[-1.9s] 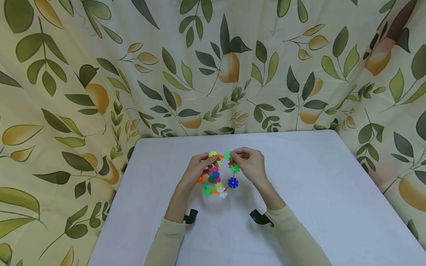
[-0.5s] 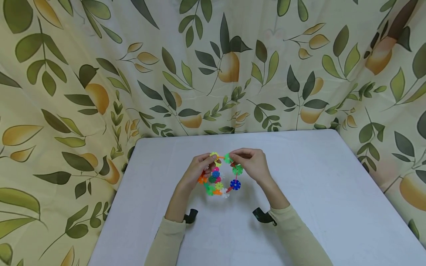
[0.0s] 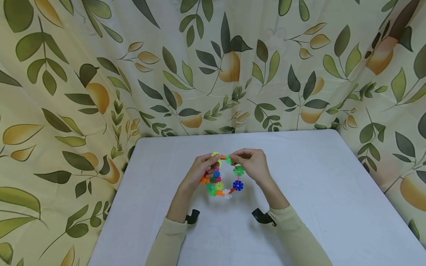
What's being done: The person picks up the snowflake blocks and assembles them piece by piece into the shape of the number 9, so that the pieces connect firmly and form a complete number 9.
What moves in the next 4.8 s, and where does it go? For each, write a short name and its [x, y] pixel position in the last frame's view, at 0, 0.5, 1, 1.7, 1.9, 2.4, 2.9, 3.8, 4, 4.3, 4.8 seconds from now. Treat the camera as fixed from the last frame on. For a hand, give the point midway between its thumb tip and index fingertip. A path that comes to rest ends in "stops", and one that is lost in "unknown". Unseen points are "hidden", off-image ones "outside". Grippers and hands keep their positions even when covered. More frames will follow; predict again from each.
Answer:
multicolored snowflake block ring: [222, 175] [223, 175] [223, 172] [230, 163] [230, 160] [231, 157] [231, 154] [226, 153] [225, 151] [222, 149] [217, 146]
left hand: [227, 159] [228, 160] [224, 157] [225, 158] [226, 158] [226, 157] [230, 161] [224, 153] [222, 152] [220, 151] [217, 151]
right hand: [238, 156] [238, 156] [238, 150] [247, 143] [249, 142] [251, 139] [252, 137] [252, 140] [253, 139] [248, 150] [226, 184]

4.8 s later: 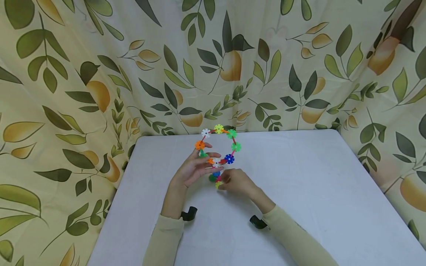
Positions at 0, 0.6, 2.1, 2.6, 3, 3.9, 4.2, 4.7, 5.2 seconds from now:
yellow snowflake block: [219, 185] [217, 187] [230, 161] [233, 159] [234, 157] [236, 156] [238, 156] [242, 157] [244, 157]
left hand: [218, 150] [217, 147] [212, 143] [210, 143] [211, 142] [213, 144] [215, 144] [216, 147] [213, 146]
right hand: [227, 183] [225, 188] [239, 162] [242, 160] [243, 159] [244, 160] [244, 158] [247, 157] [249, 157]

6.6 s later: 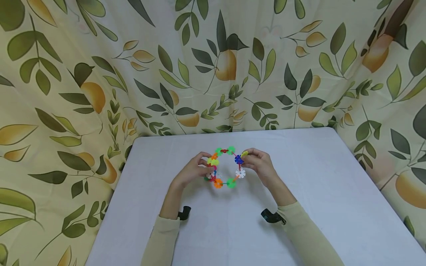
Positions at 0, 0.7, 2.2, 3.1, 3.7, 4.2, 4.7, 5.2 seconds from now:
multicolored snowflake block ring: [226, 168] [224, 176] [209, 185] [207, 185] [208, 185] [208, 185] [209, 188] [206, 190]
yellow snowflake block: [244, 154] [236, 158] hidden hidden hidden hidden hidden hidden
white snowflake block: hidden hidden hidden [220, 174] [224, 161] [223, 163] [222, 167] [220, 170]
left hand: [221, 163] [221, 170] [221, 171] [222, 168] [224, 168] [227, 169] [227, 174] [226, 176]
right hand: [250, 156] [243, 158] [232, 167] [226, 175] [233, 160] [232, 160] [229, 163] [228, 165]

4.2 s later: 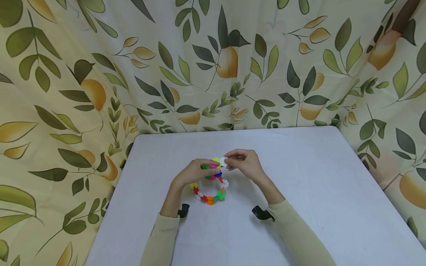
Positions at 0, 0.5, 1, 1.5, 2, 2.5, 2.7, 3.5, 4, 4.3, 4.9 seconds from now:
multicolored snowflake block ring: [209, 184] [210, 187] [206, 189] [205, 189] [204, 192] [208, 191] [210, 190] [210, 192] stops
white snowflake block: [224, 162] [222, 166] [221, 168] [221, 169] [221, 171] [221, 166] [218, 162] [217, 165] [219, 166] [222, 165] [223, 164]
left hand: [227, 168] [228, 173] [227, 174] [227, 175] [229, 177] [228, 172] [227, 170] [224, 174] [223, 177] [224, 174] [222, 172]
right hand: [233, 158] [230, 162] [229, 164] [229, 164] [229, 166] [231, 161] [234, 159] [231, 161] [225, 162] [224, 164] [230, 163]

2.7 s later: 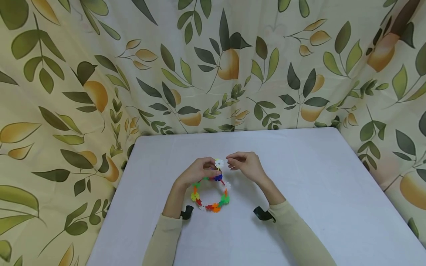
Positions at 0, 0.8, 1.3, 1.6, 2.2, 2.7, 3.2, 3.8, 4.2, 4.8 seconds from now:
yellow snowflake block: [217, 161] [217, 161] [217, 161] [220, 161] [223, 158] [226, 155] [229, 155] [228, 156] stops
right hand: [235, 160] [232, 162] [226, 163] [225, 165] [231, 164] [235, 156] [237, 153] [236, 156] stops

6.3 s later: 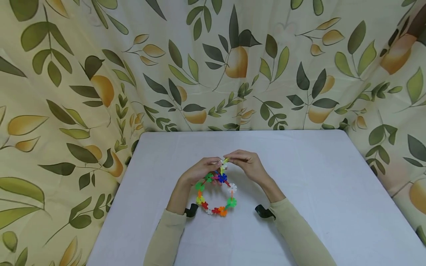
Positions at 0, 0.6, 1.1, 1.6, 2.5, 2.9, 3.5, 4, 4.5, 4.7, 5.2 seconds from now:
multicolored snowflake block ring: [216, 195] [216, 187] [213, 183] [212, 182] [213, 179] [214, 181] [216, 182] [220, 184] stops
yellow snowflake block: [222, 171] [225, 164] [224, 162] [223, 161] [223, 158] [224, 160] [228, 162] [227, 163] [228, 167] stops
white snowflake block: [224, 164] [227, 157] [226, 155] [225, 154] [225, 151] [225, 153] [229, 156] [228, 156] [229, 161] [225, 158] [225, 162]
yellow snowflake block: [226, 160] [233, 153] [232, 152] [232, 152] [232, 148] [231, 150] [236, 153] [234, 152] [235, 159] [231, 155] [230, 157]
left hand: [230, 165] [227, 168] [225, 166] [225, 164] [223, 159] [224, 160] [224, 164] [225, 169] [227, 167] [226, 165] [226, 164]
right hand: [235, 159] [242, 154] [237, 158] [227, 171] [248, 149] [252, 146] [251, 145] [250, 147] [248, 148] [248, 149] [245, 150]

